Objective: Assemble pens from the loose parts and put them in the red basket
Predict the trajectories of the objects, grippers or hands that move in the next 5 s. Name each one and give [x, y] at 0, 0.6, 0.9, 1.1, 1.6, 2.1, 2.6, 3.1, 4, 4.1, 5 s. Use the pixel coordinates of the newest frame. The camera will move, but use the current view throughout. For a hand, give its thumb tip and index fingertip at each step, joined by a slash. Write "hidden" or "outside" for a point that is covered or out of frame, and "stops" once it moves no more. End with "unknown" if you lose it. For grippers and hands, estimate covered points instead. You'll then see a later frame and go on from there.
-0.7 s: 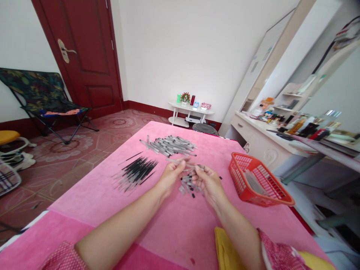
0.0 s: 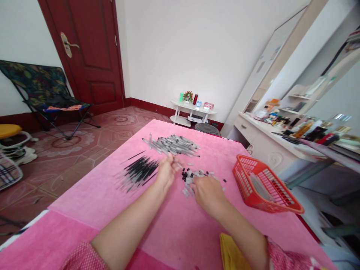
translucent grey pen: [175, 160] [200, 174] [251, 166] [276, 182] hidden hidden hidden hidden hidden hidden hidden
translucent grey pen: hidden hidden hidden hidden [194, 154] [191, 154] [195, 167] [204, 165] [194, 165] [191, 166] [185, 166]
left hand: [174, 152]/[174, 158] [198, 180]/[200, 176] [189, 169]/[192, 162] [185, 167]/[188, 165] [184, 171]/[188, 172] [183, 167]/[185, 164] [183, 163]/[182, 160] [191, 171]/[192, 172] [183, 165]/[184, 165] [183, 164]/[185, 162] [180, 162]/[183, 164]
right hand: [192, 184]/[193, 190] [199, 173]/[197, 171] [266, 168]/[263, 166] [279, 179]/[283, 181] [204, 158]/[200, 154] [200, 159]/[197, 157] [208, 169]/[208, 166] [197, 166]/[194, 165] [209, 162]/[208, 170] [203, 164]/[201, 172] [197, 170]/[197, 178]

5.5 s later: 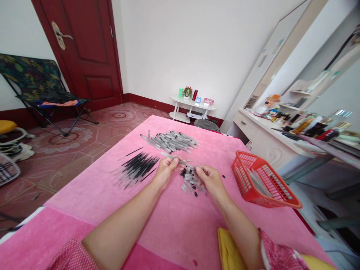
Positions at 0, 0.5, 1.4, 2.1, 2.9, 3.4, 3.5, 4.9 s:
translucent grey pen: [183, 162] [182, 162] [179, 162] [177, 160] [205, 165] [218, 161] [213, 163] [179, 159]
black ink refill: hidden hidden hidden hidden [183, 189] [155, 168] [146, 165] hidden
left hand: [180, 159]/[183, 161] [180, 158]/[183, 161] [179, 158]/[181, 161] [175, 155]/[177, 161] [191, 171]/[195, 179] [169, 165]/[170, 164] [157, 157]/[157, 156] [182, 153]/[183, 164]
right hand: [195, 167]/[195, 174] [195, 169]/[194, 169] [194, 170]/[194, 171] [194, 173]/[194, 173] [209, 158]/[210, 163] [221, 157]/[222, 159] [216, 159]/[216, 161] [181, 178]/[182, 184]

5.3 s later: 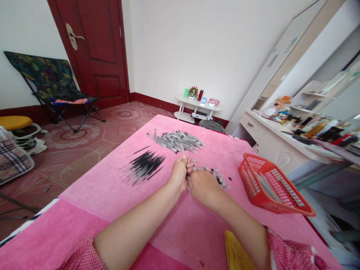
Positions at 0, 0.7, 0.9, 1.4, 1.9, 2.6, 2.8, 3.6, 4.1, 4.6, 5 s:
translucent grey pen: [184, 158] [171, 147] [184, 154] [217, 163] [257, 171] hidden hidden hidden hidden hidden hidden
translucent grey pen: hidden hidden hidden hidden hidden [189, 149] [192, 150] [179, 155] [196, 179] [191, 162] [190, 161]
left hand: [187, 155]/[189, 162] [177, 146]/[177, 148] [188, 154]/[189, 156] [202, 168]/[203, 172] [192, 161]/[192, 167] [189, 160]/[191, 167] [188, 158]/[191, 161] [185, 154]/[185, 158] [195, 171]/[201, 183] [193, 161]/[197, 162] [193, 162]/[196, 163]
right hand: [189, 177]/[190, 182] [196, 184]/[200, 195] [205, 175]/[209, 180] [232, 163]/[229, 161] [254, 174]/[250, 172] [194, 151]/[194, 151] [193, 155]/[193, 156] [201, 182]/[203, 186] [212, 163]/[210, 164] [208, 165]/[202, 172] [203, 168]/[201, 177]

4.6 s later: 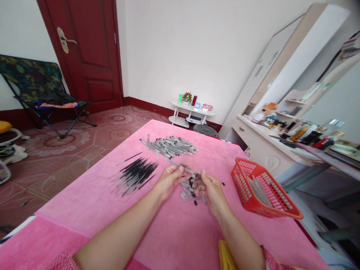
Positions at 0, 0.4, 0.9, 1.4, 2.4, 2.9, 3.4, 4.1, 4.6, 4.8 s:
translucent grey pen: [183, 169] [182, 168] [182, 169] [182, 169] [183, 170] [187, 177] [230, 173] [271, 170] [255, 178] hidden
left hand: [185, 168]/[190, 169] [185, 169]/[189, 170] [185, 169]/[188, 169] [185, 169]/[187, 169] [186, 170]/[185, 172] [190, 171]/[191, 181] [176, 167]/[171, 174] [167, 159]/[164, 164] [180, 173]/[177, 178] [179, 173]/[177, 179]
right hand: [200, 172]/[195, 179] [196, 175]/[194, 184] [192, 180]/[194, 183] [194, 179]/[193, 184] [195, 185]/[197, 188] [198, 179]/[197, 175] [236, 167]/[233, 171] [264, 170]/[263, 165] [239, 163]/[247, 166] [203, 157]/[203, 157]

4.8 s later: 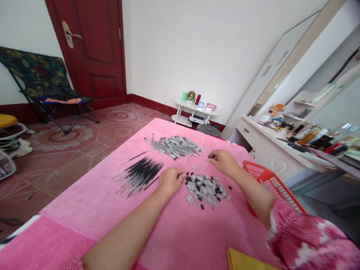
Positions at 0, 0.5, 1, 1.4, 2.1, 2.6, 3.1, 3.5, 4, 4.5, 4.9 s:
translucent grey pen: hidden [170, 150] [184, 162] [187, 168] [185, 171] [193, 184] [189, 168] stops
left hand: [185, 175]/[183, 181] [183, 175]/[183, 176] [185, 166]/[187, 171] [191, 170]/[193, 172] [189, 166]/[188, 170] [196, 178]/[201, 186] [193, 169]/[198, 169] [193, 170]/[196, 170] [191, 168]/[192, 170] stops
right hand: [211, 159]/[211, 159] [172, 155]/[174, 154] [189, 172]/[191, 175] [193, 180]/[189, 187] [204, 185]/[205, 187] [210, 172]/[207, 172] [208, 171]/[202, 177] [206, 172]/[203, 182] [204, 174]/[200, 181] [199, 180]/[200, 180] [198, 181]/[199, 181]

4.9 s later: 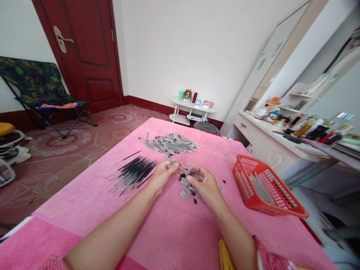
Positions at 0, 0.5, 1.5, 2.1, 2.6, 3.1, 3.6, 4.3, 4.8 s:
translucent grey pen: [178, 165] [178, 165] [183, 173] [226, 162] [215, 173] [263, 167] hidden hidden hidden
translucent grey pen: hidden hidden hidden hidden hidden hidden hidden [187, 153] [176, 161]
left hand: [181, 164]/[182, 166] [181, 164]/[181, 166] [186, 167]/[187, 178] [163, 157]/[159, 164] [152, 153]/[148, 156] [176, 172]/[175, 173] [176, 171]/[175, 173] [175, 171]/[174, 174] [179, 164]/[182, 165]
right hand: [188, 176]/[190, 175] [189, 176]/[189, 182] [191, 176]/[190, 171] [229, 159]/[227, 162] [212, 163]/[213, 166] [265, 161]/[266, 163] [205, 159]/[203, 157] [192, 156]/[192, 155] [184, 176]/[183, 175]

